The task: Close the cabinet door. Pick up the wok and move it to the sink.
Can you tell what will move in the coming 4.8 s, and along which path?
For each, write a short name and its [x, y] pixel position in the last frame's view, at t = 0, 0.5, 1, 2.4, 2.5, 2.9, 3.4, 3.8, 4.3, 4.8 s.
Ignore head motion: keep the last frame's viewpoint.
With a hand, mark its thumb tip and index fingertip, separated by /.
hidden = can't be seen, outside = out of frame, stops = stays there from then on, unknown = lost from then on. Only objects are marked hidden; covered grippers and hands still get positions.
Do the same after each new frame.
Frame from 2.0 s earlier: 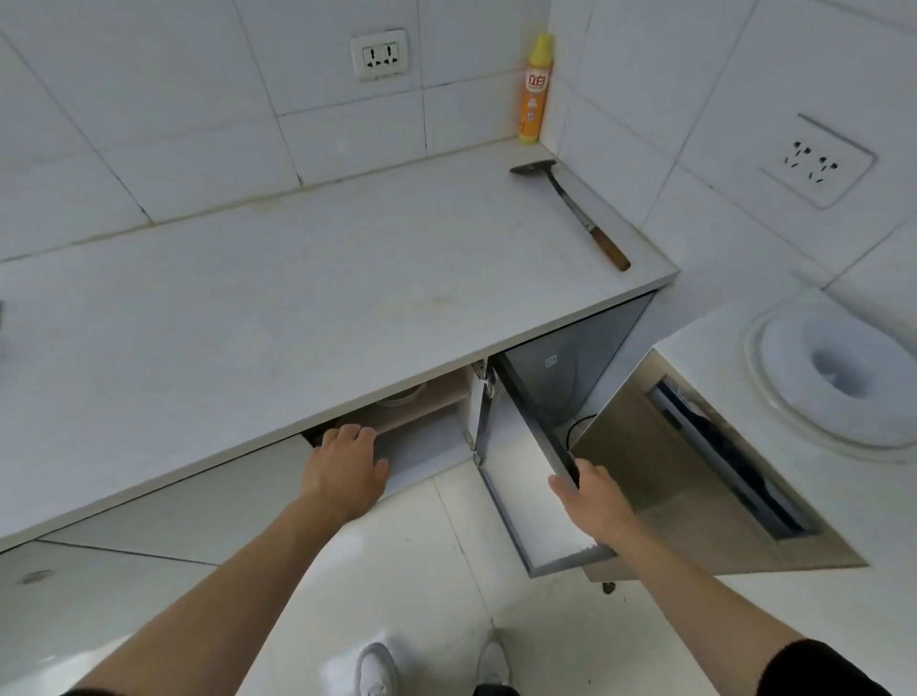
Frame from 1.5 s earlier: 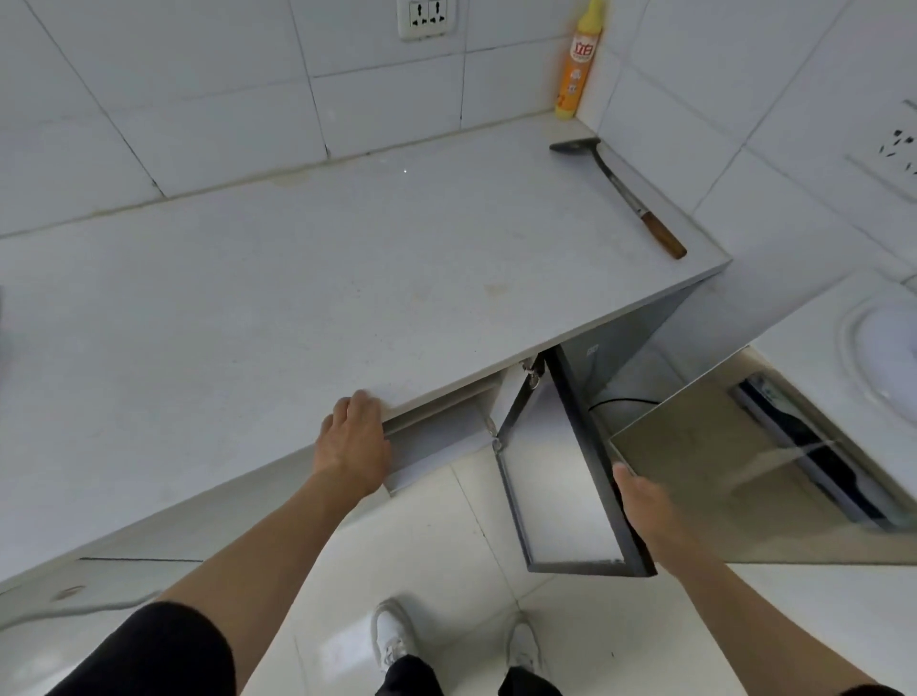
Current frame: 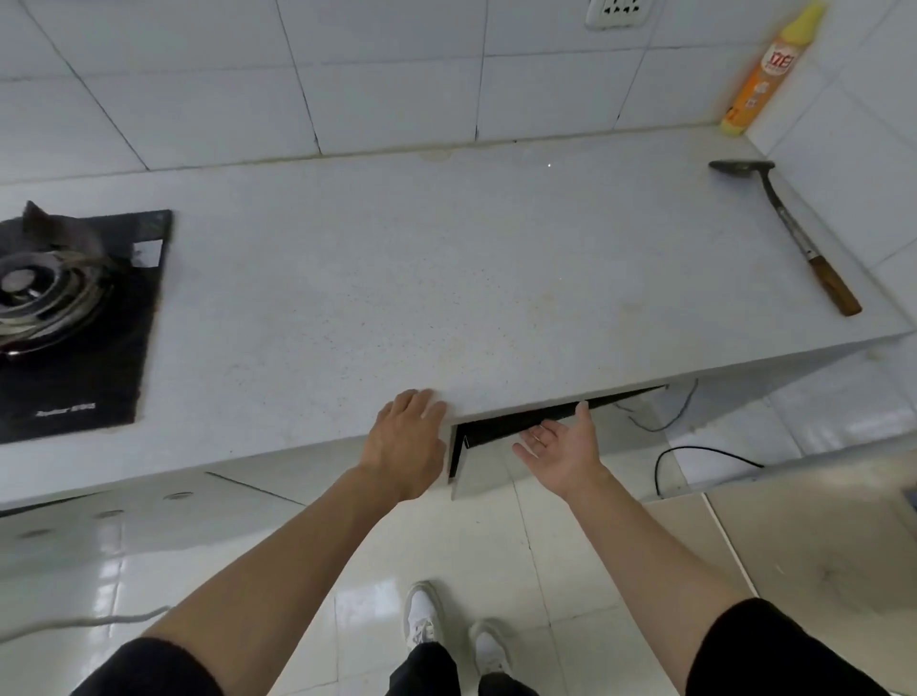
gray cabinet door with dark edge: [552, 438] [518, 446] [518, 446] hidden hidden hidden hidden hidden hidden hidden
left hand: [434, 434]/[440, 399] [308, 502]/[286, 453] outside outside outside outside outside outside outside outside
right hand: [574, 398]/[538, 422] [440, 399]/[426, 380] outside outside outside outside outside outside outside outside

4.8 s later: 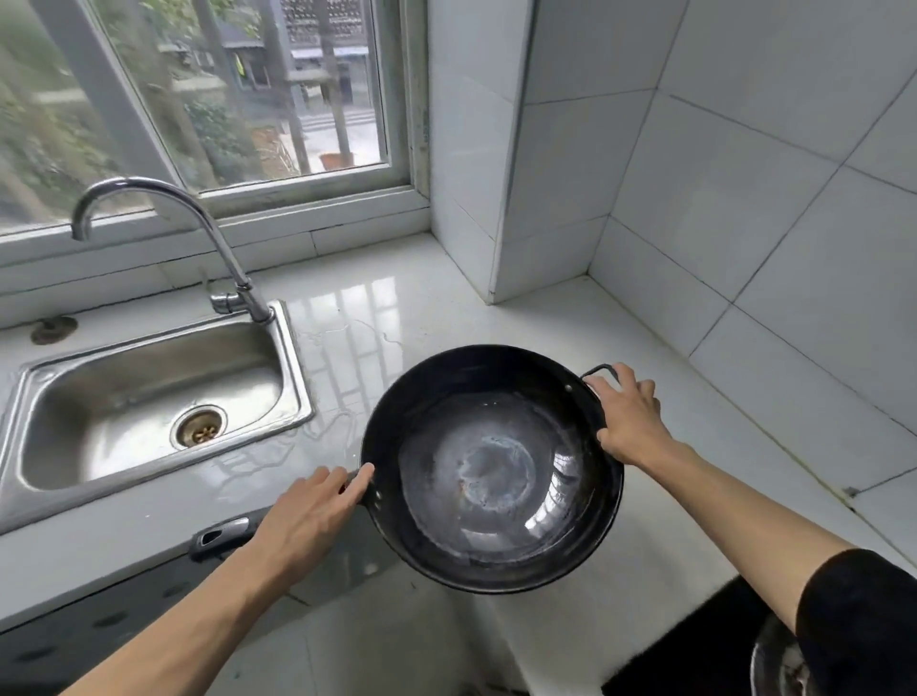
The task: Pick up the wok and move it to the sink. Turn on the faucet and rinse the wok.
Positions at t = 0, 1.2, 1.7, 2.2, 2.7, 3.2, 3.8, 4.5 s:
black wok: [491, 468] [148, 400] [138, 398] [154, 400] stops
chrome faucet lever: [219, 299] [219, 299] [219, 299] [219, 299] [219, 299] [197, 275] [180, 271] [149, 263]
left hand: [307, 531]/[360, 467] outside outside outside/[3, 422] outside/[3, 416] outside/[12, 420] outside/[6, 416] outside/[7, 416]
right hand: [609, 432]/[588, 378] [254, 345]/[234, 313] [235, 351]/[223, 323] [247, 357]/[237, 329] [225, 345]/[229, 322] [197, 307]/[186, 281] [221, 306]/[198, 294] [224, 309]/[198, 301]

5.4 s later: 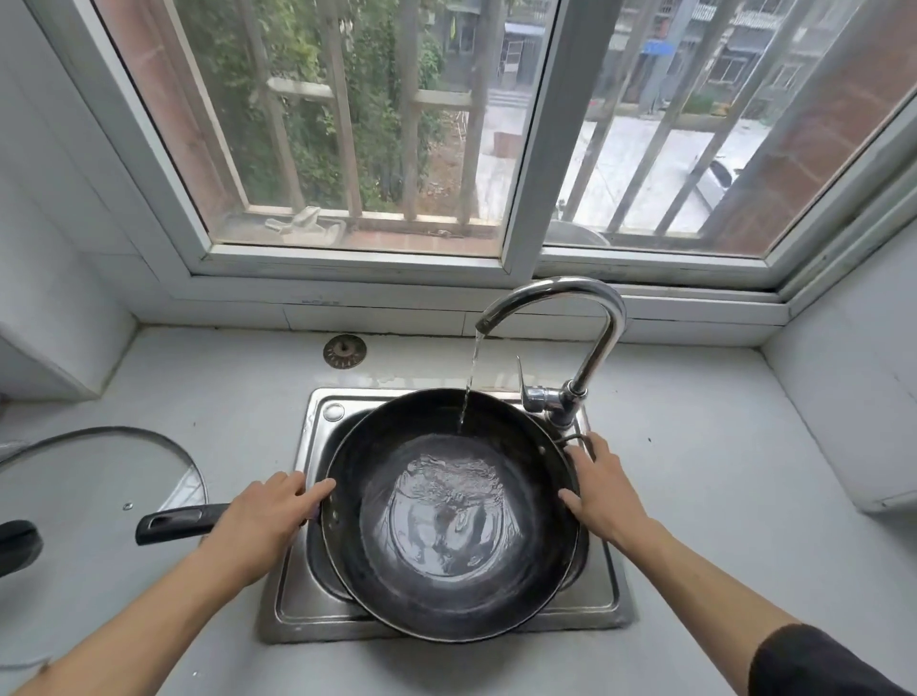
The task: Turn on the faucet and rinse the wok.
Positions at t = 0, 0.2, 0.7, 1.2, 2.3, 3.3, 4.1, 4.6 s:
black wok: [451, 514] [449, 513] [454, 513] [477, 501] [530, 495] [550, 501] [537, 484] [569, 474]
left hand: [270, 549]/[321, 499] [278, 536]/[322, 491] [251, 530]/[312, 479] [275, 502]/[334, 455] [360, 487]/[393, 446] [393, 438]/[427, 405] [371, 422]/[402, 409] [402, 413]/[426, 406]
right hand: [563, 493]/[568, 455] [569, 492]/[561, 444] [580, 485]/[567, 443] [618, 483]/[606, 436] [696, 478]/[683, 418] [715, 546]/[719, 486] [678, 554]/[727, 488] [716, 555]/[763, 488]

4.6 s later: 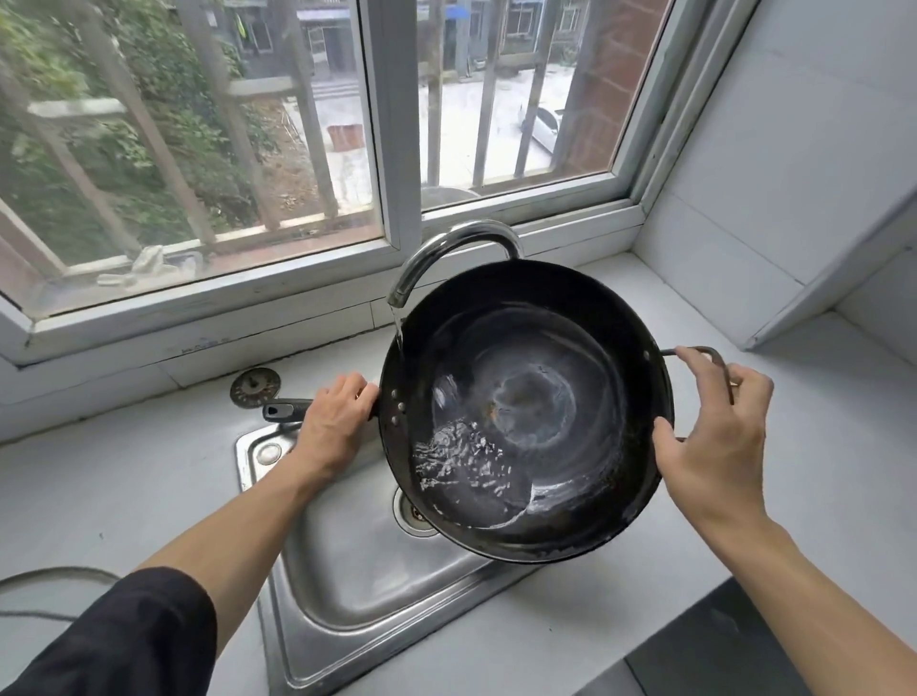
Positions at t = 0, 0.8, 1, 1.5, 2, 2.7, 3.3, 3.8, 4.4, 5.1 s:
black wok: [524, 410] [530, 409] [530, 408] [525, 398] [486, 402] [381, 394] [339, 382] [283, 386] [261, 373] [284, 370]
left hand: [343, 423]/[366, 406] [359, 415]/[375, 400] [361, 408]/[375, 394] [357, 399]/[366, 388] [311, 416]/[325, 398] [180, 433]/[200, 413] [127, 423]/[140, 409] [32, 426]/[50, 421] outside/[18, 415] [45, 423]/[62, 415]
right hand: [666, 422]/[682, 350] [670, 430]/[685, 363] [668, 433]/[688, 363] [654, 433]/[707, 370] [611, 432]/[653, 380] [507, 404]/[536, 354] [469, 387]/[497, 343] [422, 376]/[448, 342] [403, 357]/[427, 327] [425, 354]/[449, 322]

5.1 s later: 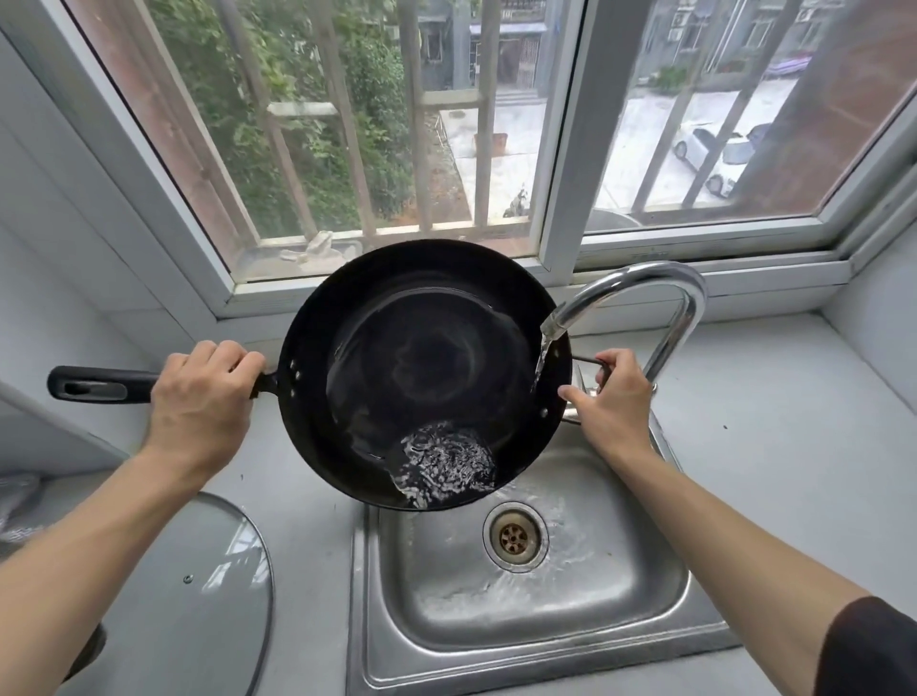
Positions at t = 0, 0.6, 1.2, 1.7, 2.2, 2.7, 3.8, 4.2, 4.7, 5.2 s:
black wok: [424, 375] [421, 463] [399, 484] [392, 443] [406, 437] [450, 510] [559, 551] [600, 528] [681, 522] [668, 525]
left hand: [233, 377]/[245, 373] [219, 455]/[234, 430] [171, 489]/[190, 466] [163, 443]/[181, 425] [187, 431]/[202, 412] [235, 505]/[242, 483] [358, 545]/[364, 527] [397, 509]/[406, 489] [473, 485]/[474, 471] [473, 466]/[471, 457]
right hand: [561, 388]/[595, 360] [571, 432]/[588, 406] [547, 443]/[570, 409] [535, 403]/[557, 375] [547, 402]/[569, 370] [590, 483]/[612, 432] [735, 504]/[768, 480] [800, 476]/[842, 464] outside [913, 514]/outside

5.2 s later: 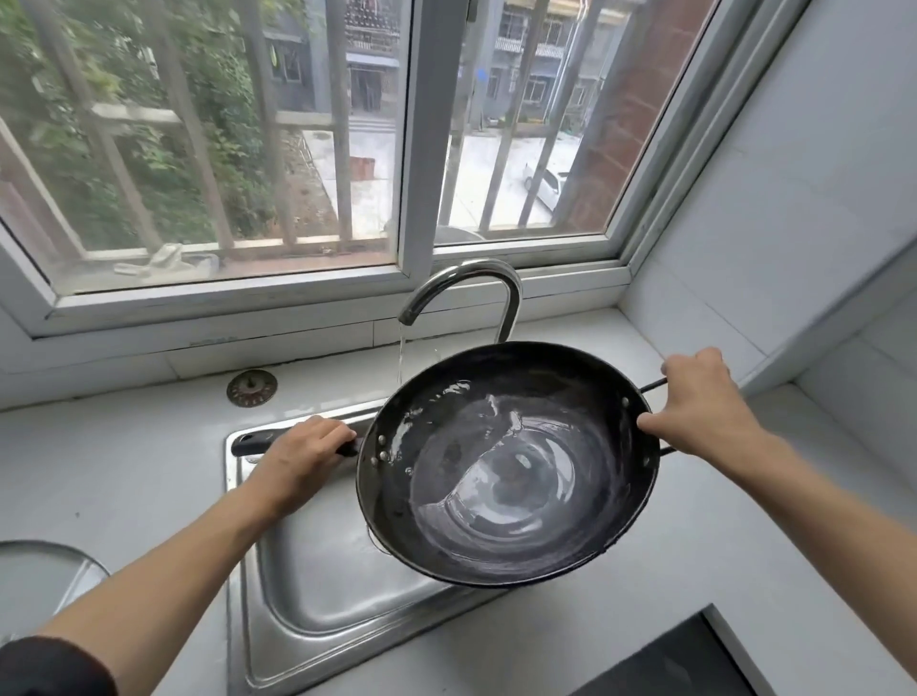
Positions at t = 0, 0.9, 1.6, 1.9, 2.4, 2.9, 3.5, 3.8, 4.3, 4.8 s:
black wok: [507, 464] [475, 470] [380, 442] [363, 438] [368, 461] [377, 458] [386, 435] [393, 425] [399, 420] [425, 416]
left hand: [349, 451]/[346, 444] [312, 437]/[318, 432] [200, 488]/[202, 472] [182, 499]/[179, 487] [185, 543]/[196, 521] [186, 544]/[194, 527] [191, 519]/[215, 493] [200, 494]/[226, 473] [204, 471]/[232, 450] [232, 426]/[261, 414]
right hand: [645, 420]/[670, 396] [607, 457]/[636, 426] [498, 415]/[521, 382] [480, 415]/[503, 385] [478, 440]/[505, 413] [496, 445]/[521, 421] [495, 435]/[524, 416] [497, 427]/[527, 410] [501, 432]/[529, 417] [519, 443]/[553, 436]

